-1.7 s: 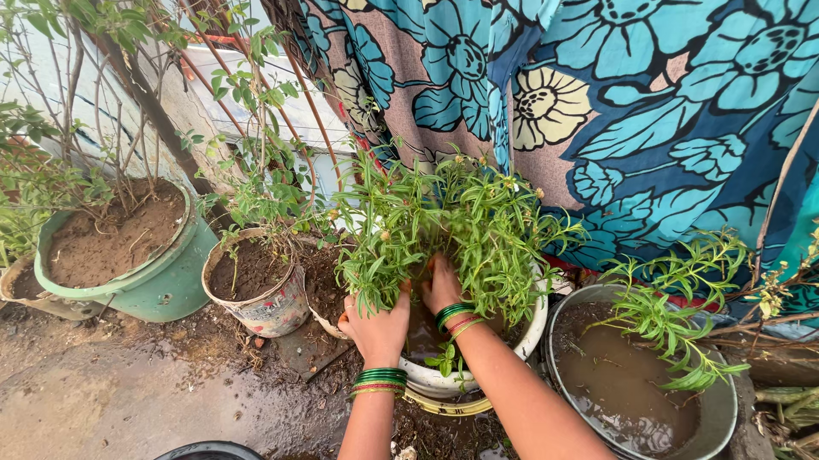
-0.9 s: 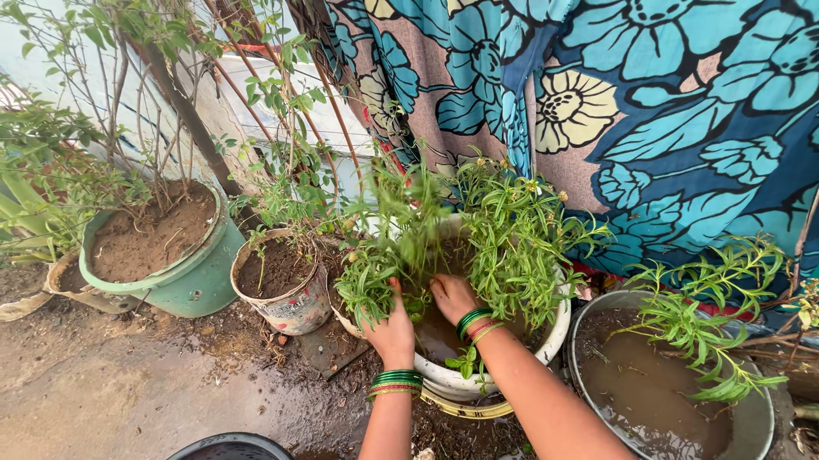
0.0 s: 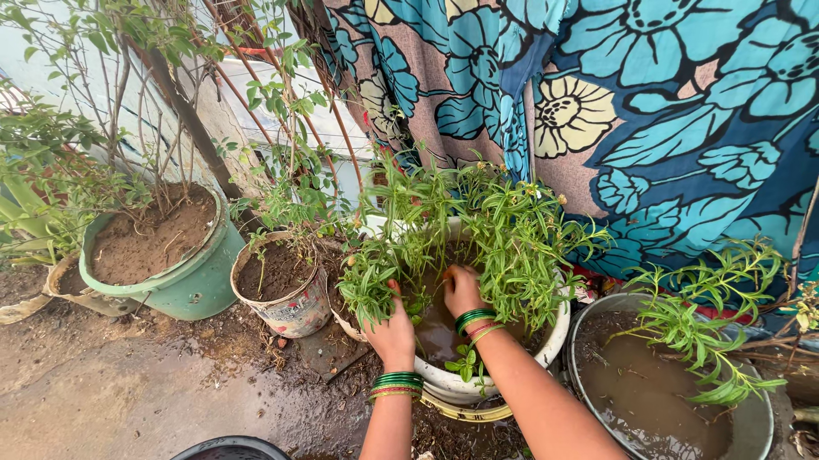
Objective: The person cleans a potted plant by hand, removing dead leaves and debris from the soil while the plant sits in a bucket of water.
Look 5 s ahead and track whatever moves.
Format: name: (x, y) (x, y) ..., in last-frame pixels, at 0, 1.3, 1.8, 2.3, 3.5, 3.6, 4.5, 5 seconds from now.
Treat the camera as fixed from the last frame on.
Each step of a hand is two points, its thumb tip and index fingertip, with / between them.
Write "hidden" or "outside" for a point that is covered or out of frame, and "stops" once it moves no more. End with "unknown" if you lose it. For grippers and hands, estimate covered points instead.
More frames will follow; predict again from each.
bunch of leafy green plant stems: (374, 279) (407, 267) (375, 280) (385, 273) (409, 265) (417, 266) (408, 266) (404, 265)
left hand: (394, 286)/(384, 286) (431, 302)/(403, 285) (399, 291)/(382, 289) (412, 288)/(379, 289) (439, 303)/(390, 277) (440, 320)/(399, 271) (429, 317)/(398, 286) (422, 314)/(392, 289)
right hand: (449, 279)/(448, 276) (435, 305)/(435, 271) (433, 309)/(433, 301) (435, 312)/(428, 286) (440, 299)/(438, 287) (445, 293)/(441, 277) (436, 313)/(443, 304) (430, 311)/(429, 282)

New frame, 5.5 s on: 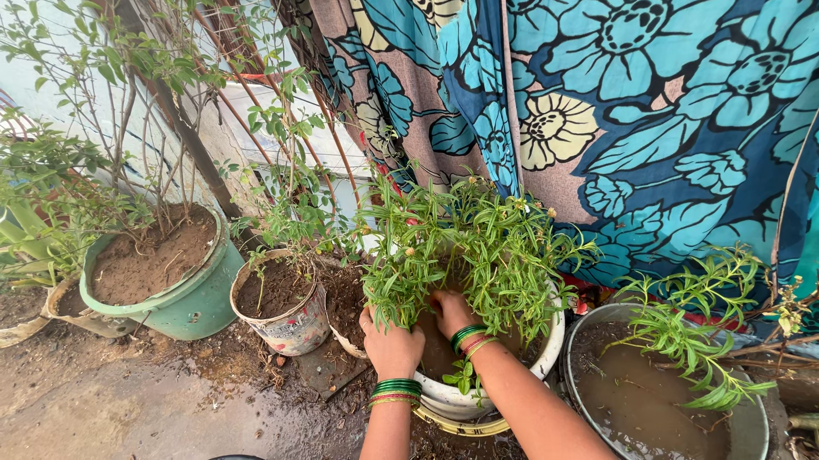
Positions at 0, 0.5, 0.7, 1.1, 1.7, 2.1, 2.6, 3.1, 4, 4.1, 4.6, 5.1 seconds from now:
right hand: (438, 310)/(433, 297) (429, 315)/(429, 300) (428, 320)/(431, 307) (437, 317)/(432, 298) (437, 319)/(432, 306) (429, 323)/(431, 302) (430, 314)/(432, 304) (429, 318)/(434, 315) (433, 316)/(440, 301) (432, 318)/(439, 310) (430, 320)/(431, 286) (427, 325)/(424, 303)

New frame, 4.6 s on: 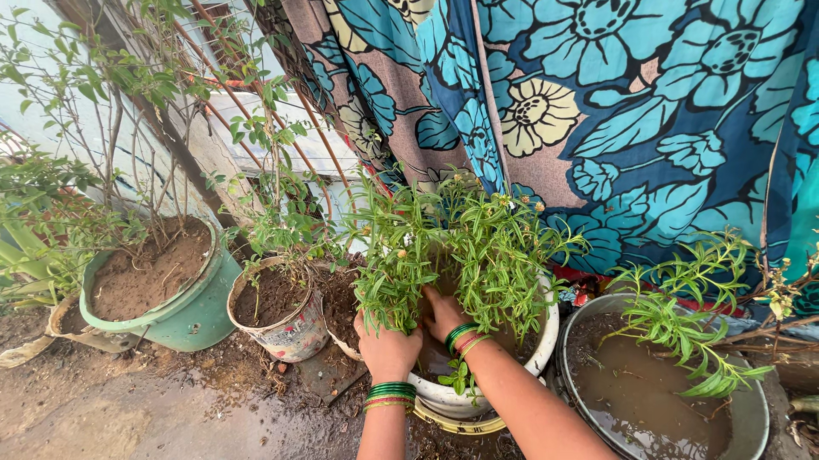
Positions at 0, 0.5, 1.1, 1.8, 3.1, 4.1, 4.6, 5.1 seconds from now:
left hand: (417, 328)/(391, 305) (417, 329)/(394, 305) (411, 311)/(389, 305) (412, 312)/(391, 306) (406, 319)/(387, 314) stops
right hand: (427, 321)/(427, 287) (425, 326)/(421, 304) (428, 320)/(432, 314) (429, 318)/(430, 305) (426, 318)/(429, 309) (417, 324)/(419, 302) (422, 323)/(416, 310) (430, 311)/(422, 288)

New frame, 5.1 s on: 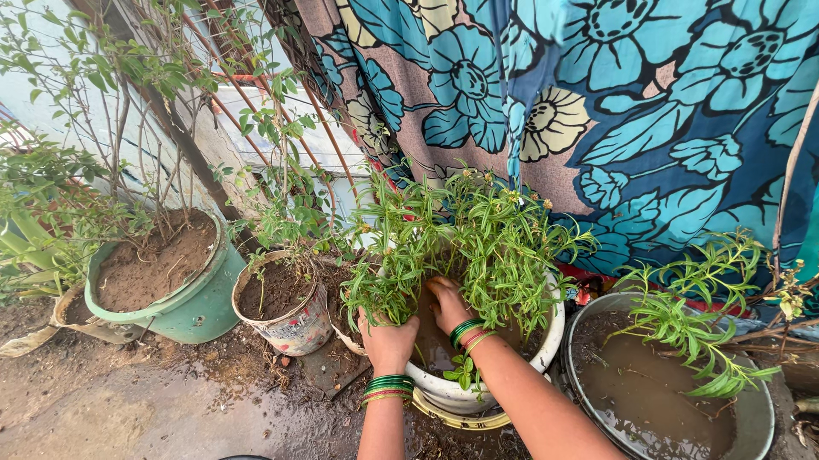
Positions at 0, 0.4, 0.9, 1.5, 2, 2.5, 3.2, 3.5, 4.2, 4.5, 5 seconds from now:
bunch of leafy green plant stems: (386, 279) (387, 278) (388, 277) (387, 278) (403, 273) (424, 271) stops
left hand: (415, 316)/(388, 303) (414, 317)/(388, 304) (415, 316)/(385, 306) (417, 317)/(390, 306) (420, 320)/(391, 292) (431, 332)/(410, 304) (422, 326)/(414, 308) (425, 324)/(413, 306) (424, 324)/(415, 308) (415, 321)/(415, 303) (413, 324)/(412, 306)
right hand: (435, 306)/(427, 284) (436, 297)/(433, 270) (427, 321)/(427, 290) (445, 337)/(441, 324) (450, 323)/(441, 312) (446, 319)/(443, 294) (442, 322)/(440, 314) (478, 352)/(472, 347) (548, 343)/(550, 340) (463, 344)/(456, 338) (458, 336)/(450, 334)

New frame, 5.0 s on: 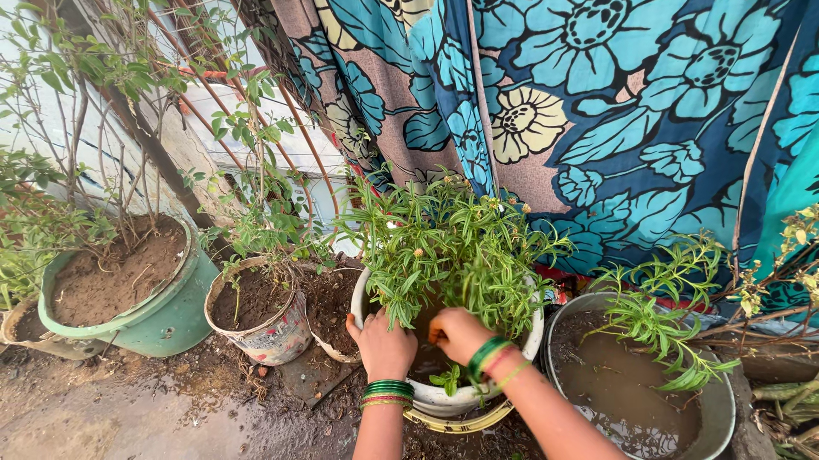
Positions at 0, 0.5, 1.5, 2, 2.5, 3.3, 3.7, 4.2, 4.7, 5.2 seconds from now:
bunch of leafy green plant stems: (404, 276) (405, 275) (404, 274) (405, 274) (404, 275) (406, 275) (406, 274) (406, 274) (405, 274) (376, 281)
left hand: (400, 330)/(399, 312) (404, 330)/(400, 310) (411, 332)/(402, 312) (411, 330)/(399, 314) (413, 331)/(400, 313) (414, 330)/(403, 313) (415, 328)/(402, 312) (413, 329)/(401, 311) (411, 330)/(401, 310) (396, 305)/(372, 297)
right hand: (444, 340)/(437, 339) (541, 346)/(533, 339) (511, 325)/(512, 326) (512, 332)/(516, 326) (507, 340)/(505, 338) (557, 325)/(550, 322) (513, 358)/(526, 334) (506, 341)/(520, 325) (488, 360)/(507, 363) (411, 346)/(402, 322)

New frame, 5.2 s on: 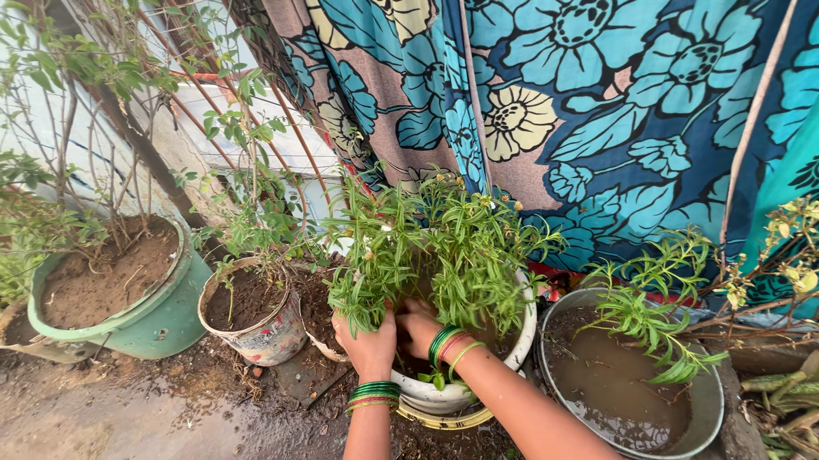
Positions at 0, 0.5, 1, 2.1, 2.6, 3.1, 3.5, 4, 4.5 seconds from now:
right hand: (406, 346)/(395, 322) (440, 298)/(437, 293) (432, 311)/(429, 304) (440, 306)/(426, 297) (437, 325)/(435, 317) (412, 319)/(403, 303) (415, 320)/(405, 314) (430, 356)/(420, 342) (475, 335)/(463, 336)

